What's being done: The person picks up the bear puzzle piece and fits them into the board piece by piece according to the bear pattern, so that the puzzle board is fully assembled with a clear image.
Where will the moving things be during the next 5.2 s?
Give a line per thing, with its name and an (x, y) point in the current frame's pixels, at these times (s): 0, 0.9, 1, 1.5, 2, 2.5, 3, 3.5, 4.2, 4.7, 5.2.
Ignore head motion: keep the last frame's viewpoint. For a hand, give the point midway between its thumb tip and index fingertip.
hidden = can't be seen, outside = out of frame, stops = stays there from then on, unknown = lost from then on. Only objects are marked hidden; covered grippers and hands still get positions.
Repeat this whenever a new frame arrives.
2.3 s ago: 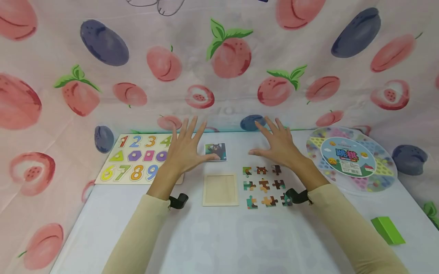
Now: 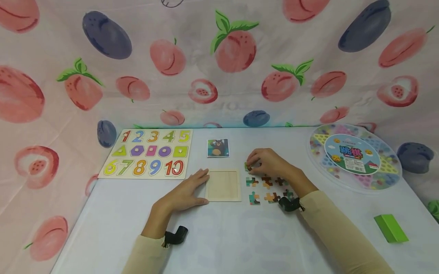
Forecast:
green corner puzzle piece: (248, 167) (222, 172) (222, 173) (215, 175) stops
right hand: (249, 170) (224, 173) (222, 174) (217, 177) (215, 177) (216, 176) (216, 176) (220, 168) (253, 155) (266, 163) (265, 166)

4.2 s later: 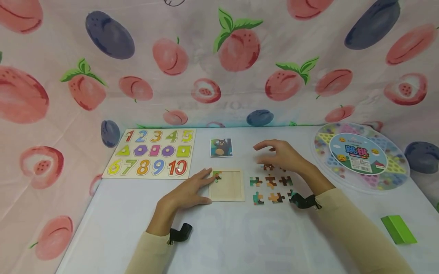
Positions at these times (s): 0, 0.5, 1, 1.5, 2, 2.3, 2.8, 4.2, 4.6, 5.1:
bear face puzzle piece: (268, 167) (268, 167) (268, 166) (268, 166) (268, 166) (267, 164) (260, 162) (225, 174) stops
right hand: (257, 155) (270, 163) (269, 166) (269, 167) (269, 167) (268, 165) (262, 164) (227, 175) stops

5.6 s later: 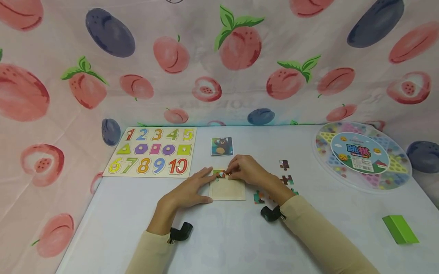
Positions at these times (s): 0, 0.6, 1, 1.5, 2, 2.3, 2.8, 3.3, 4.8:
dark corner puzzle piece: (284, 164) (284, 164) (284, 164) (284, 164) (284, 164) (284, 164) (284, 164) (285, 164) (252, 162)
right hand: (228, 175) (228, 175) (233, 169) (254, 156) (278, 157) (283, 161) (283, 164) (283, 166) (250, 164)

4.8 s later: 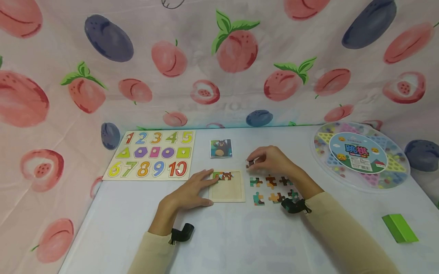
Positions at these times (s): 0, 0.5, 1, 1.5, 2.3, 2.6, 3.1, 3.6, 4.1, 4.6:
dark corner puzzle piece: (250, 164) (236, 172) stops
right hand: (249, 165) (235, 174) (235, 178) (234, 179) (235, 180) (235, 179) (235, 178) (234, 178) (235, 178) (245, 170)

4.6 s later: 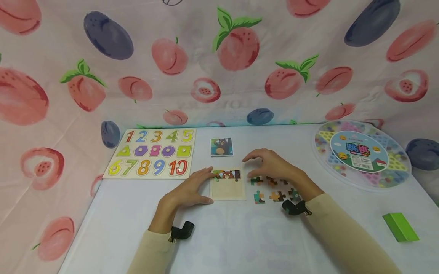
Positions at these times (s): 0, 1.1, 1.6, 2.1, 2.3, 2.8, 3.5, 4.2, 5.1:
teal edge puzzle piece: (256, 180) (256, 180) (254, 178) (245, 176) (239, 179) (226, 183) (217, 183) stops
right hand: (246, 169) (257, 182) (257, 179) (248, 177) (242, 180) (229, 184) (220, 186) stops

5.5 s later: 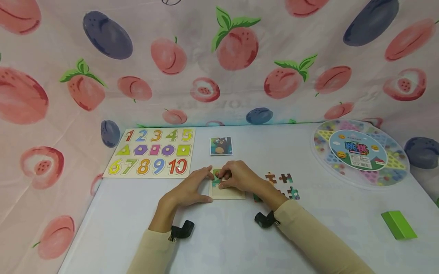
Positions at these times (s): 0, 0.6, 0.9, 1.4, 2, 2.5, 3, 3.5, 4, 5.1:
brown and tan puzzle piece: (270, 177) (270, 177) (270, 177) (270, 177) (270, 177) (270, 177) (271, 178) (270, 178) (266, 175) (227, 180)
right hand: (220, 183) (220, 182) (220, 183) (220, 182) (245, 167) (268, 169) (269, 180) (269, 181) (265, 178) (227, 182)

